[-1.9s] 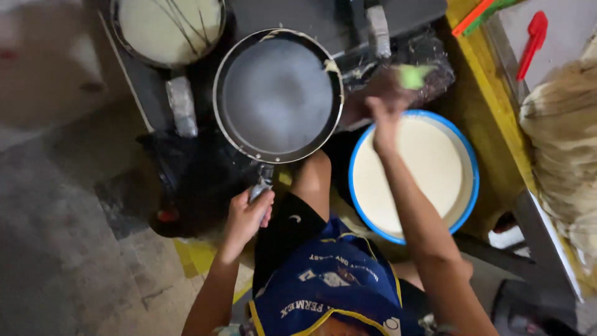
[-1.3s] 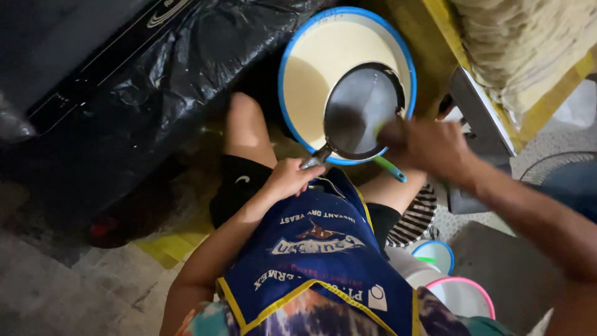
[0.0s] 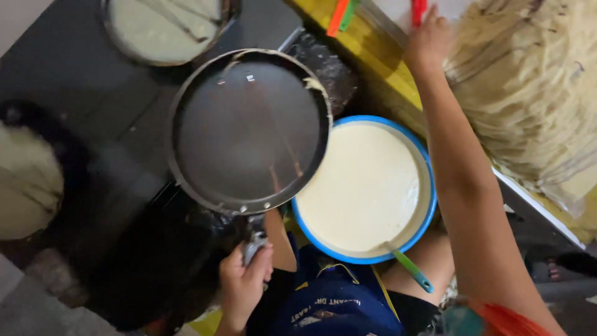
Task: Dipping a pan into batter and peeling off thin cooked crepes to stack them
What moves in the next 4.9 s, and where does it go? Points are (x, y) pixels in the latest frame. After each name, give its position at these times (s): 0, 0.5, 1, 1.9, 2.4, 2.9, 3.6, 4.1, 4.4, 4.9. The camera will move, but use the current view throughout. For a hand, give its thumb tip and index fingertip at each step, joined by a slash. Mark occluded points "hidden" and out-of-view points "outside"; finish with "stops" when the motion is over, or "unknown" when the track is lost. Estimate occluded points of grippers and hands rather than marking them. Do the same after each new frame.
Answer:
small black frying pan with foil-wrapped handle: (250, 131) (450, 188) (499, 317) (490, 329) (498, 332) (513, 310) (314, 175) (315, 182) (321, 187) (338, 177)
red plastic spatula: (419, 11) (562, 245) outside outside outside outside outside (402, 35) stops
ladle with green handle: (401, 259) (401, 259) (401, 259) (401, 259) (401, 259) (401, 259) (401, 259) (389, 242) (405, 224) (435, 233)
left hand: (268, 249)/(268, 255) (393, 250)/(380, 261) (452, 322)/(430, 321) outside/(425, 333) outside/(431, 333) (447, 321)/(425, 314) (297, 263)/(292, 272) (292, 250)/(282, 252) (289, 247)/(279, 247) (296, 230)/(279, 229)
right hand: (422, 29)/(431, 7) (500, 251)/(512, 238) outside outside outside outside (404, 46)/(414, 20) (398, 249)/(401, 250) (427, 237)/(427, 232) (484, 267)/(482, 247)

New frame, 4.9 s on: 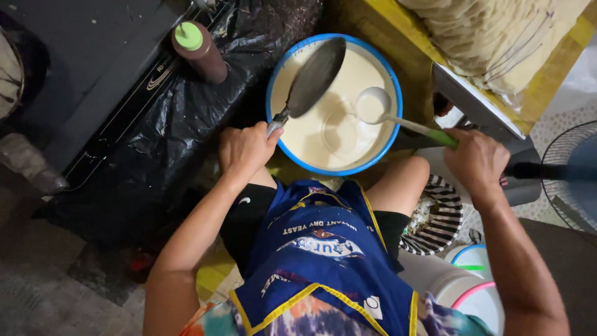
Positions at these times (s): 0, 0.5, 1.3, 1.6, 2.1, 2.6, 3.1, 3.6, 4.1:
small black frying pan with foil-wrapped handle: (316, 77) (307, 68) (340, 64) (348, 103) (365, 102) (340, 88) (340, 101) (331, 85) (304, 108)
ladle with green handle: (406, 124) (378, 84) (361, 97) (385, 98) (410, 99) (401, 130) (371, 156) (367, 165) (375, 174)
left hand: (280, 133)/(264, 136) (286, 116)/(282, 132) (311, 124)/(311, 142) (319, 135)/(307, 150) (320, 157)/(312, 167) (290, 145)/(274, 140) (281, 145)/(281, 142) (290, 140)/(277, 144) (291, 157)/(286, 174)
right hand: (448, 146)/(446, 132) (422, 125)/(418, 104) (410, 134)/(403, 115) (419, 145)/(424, 120) (436, 147)/(445, 126) (424, 159)/(430, 146) (393, 174)/(389, 166) (363, 175)/(374, 161) (208, 59)/(207, 52)

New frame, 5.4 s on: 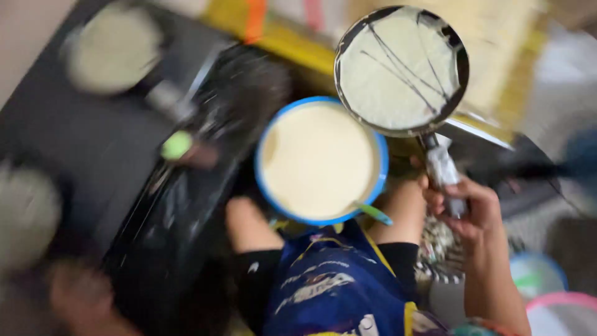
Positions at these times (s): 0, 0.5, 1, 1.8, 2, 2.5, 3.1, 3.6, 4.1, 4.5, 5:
small black frying pan with foil-wrapped handle: (402, 71) (511, 17) (503, 11) (94, 248) (114, 244) (307, 179) (326, 176) (87, 264) (265, 180) (288, 167) (293, 158)
chocolate squeeze bottle with green cap: (190, 150) (190, 150) (190, 150) (190, 150) (181, 150) (344, 191) (375, 212) (191, 170) (181, 169) stops
ladle with green handle: (369, 210) (369, 210) (369, 210) (369, 210) (369, 210) (369, 210) hidden hidden (359, 210) (376, 177) (360, 191)
right hand: (452, 189)/(419, 165) (494, 78)/(510, 59) (501, 62)/(520, 35) (212, 179)/(220, 144) (180, 175)/(186, 137) (326, 207)/(336, 171) (363, 229)/(378, 204) (186, 190)/(191, 152) (371, 206)/(381, 205) (408, 183)/(406, 179) (413, 204)/(408, 184)

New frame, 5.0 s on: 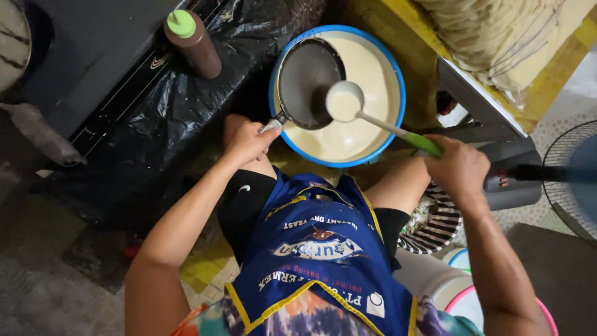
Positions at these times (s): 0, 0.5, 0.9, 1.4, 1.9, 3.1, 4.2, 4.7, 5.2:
small black frying pan with foil-wrapped handle: (311, 83) (291, 65) (301, 50) (340, 99) (357, 94) (347, 95) outside outside outside
ladle with green handle: (384, 126) (368, 73) (360, 76) (382, 90) (417, 91) (369, 155) (374, 163) stops
left hand: (279, 130)/(265, 139) (267, 115)/(268, 130) (294, 133)/(296, 139) (312, 126)/(304, 140) (316, 152)/(305, 159) (273, 135)/(272, 124) outside/(244, 12) outside (248, 50)/(282, 70)
right hand: (428, 156)/(429, 136) (414, 115)/(409, 92) (417, 123)/(410, 100) (416, 144)/(422, 115) (438, 153)/(448, 125) (386, 166)/(384, 170) outside (520, 91)/(487, 69) (533, 79)/(575, 58)

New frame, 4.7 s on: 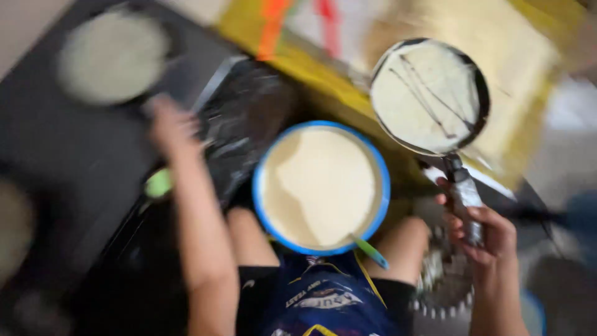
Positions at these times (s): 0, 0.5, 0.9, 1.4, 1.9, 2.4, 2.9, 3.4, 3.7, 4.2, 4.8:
small black frying pan with foil-wrapped handle: (116, 56) (115, 71) stops
small black frying pan with foil-wrapped handle: (430, 97) (534, 75) (524, 73) (434, 59) outside (234, 218) (327, 224) (199, 207) (23, 284) (231, 170) (436, 225)
chocolate squeeze bottle with green cap: (164, 182) (164, 182) (164, 182) (164, 182) (179, 189) (314, 213) (371, 246) (300, 181) (183, 190) (167, 191) (167, 191)
red plastic spatula: (329, 26) (329, 26) (329, 26) (329, 26) (329, 26) (329, 26) (329, 26) (329, 26) (329, 26) (329, 38) (460, 261)
left hand: (158, 98)/(180, 114) (226, 179)/(260, 188) (252, 215)/(265, 222) (351, 221)/(333, 187) outside (240, 301)/(237, 311) (309, 287)/(301, 295) (224, 305)/(226, 313) outside (242, 271)/(237, 281) (392, 275)/(373, 279)
right hand: (475, 212)/(442, 183) (498, 152)/(530, 132) (503, 145)/(530, 124) (435, 143)/(425, 152) (172, 224)/(188, 163) (289, 237)/(306, 191) (354, 264)/(371, 237) (286, 189)/(306, 158) (174, 213)/(184, 168) (333, 48)/(335, 38) (459, 279)/(463, 273)

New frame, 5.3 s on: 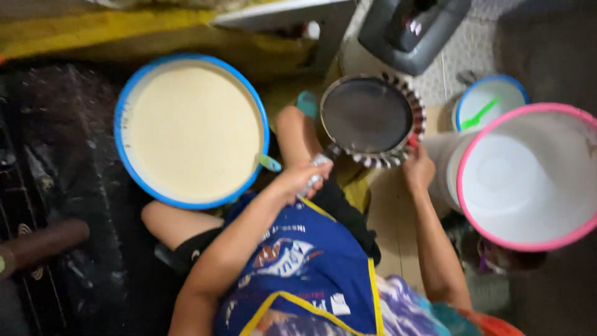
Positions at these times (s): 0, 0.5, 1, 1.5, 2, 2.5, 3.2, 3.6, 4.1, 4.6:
small black frying pan with foil-wrapped handle: (367, 116) (307, 52) (116, 199) (122, 189) (135, 174) (131, 165) (115, 157) (143, 151) (173, 149) (178, 135)
red plastic spatula: (412, 143) (259, 87) outside hidden hidden hidden hidden hidden hidden hidden
ladle with green handle: (267, 161) (267, 161) (267, 161) (259, 154) (233, 110) (164, 159) (92, 182) (137, 162) (188, 118) (139, 159)
left hand: (332, 162)/(325, 176) (260, 183)/(266, 192) (176, 261)/(178, 265) (166, 248)/(177, 258) (165, 238)/(162, 247) (148, 218)/(161, 231) (183, 212)/(195, 214) (157, 202)/(181, 209) (194, 217)/(197, 227) (216, 217)/(219, 222)
right hand: (411, 147)/(412, 145) (316, 94)/(315, 75) (54, 6)/outside (266, 144)/(265, 137) (277, 93)/(270, 87) (237, 142)/(206, 128) (181, 160)/(147, 158) (221, 155)/(188, 143) (261, 130)/(243, 110) (227, 152)/(192, 144)

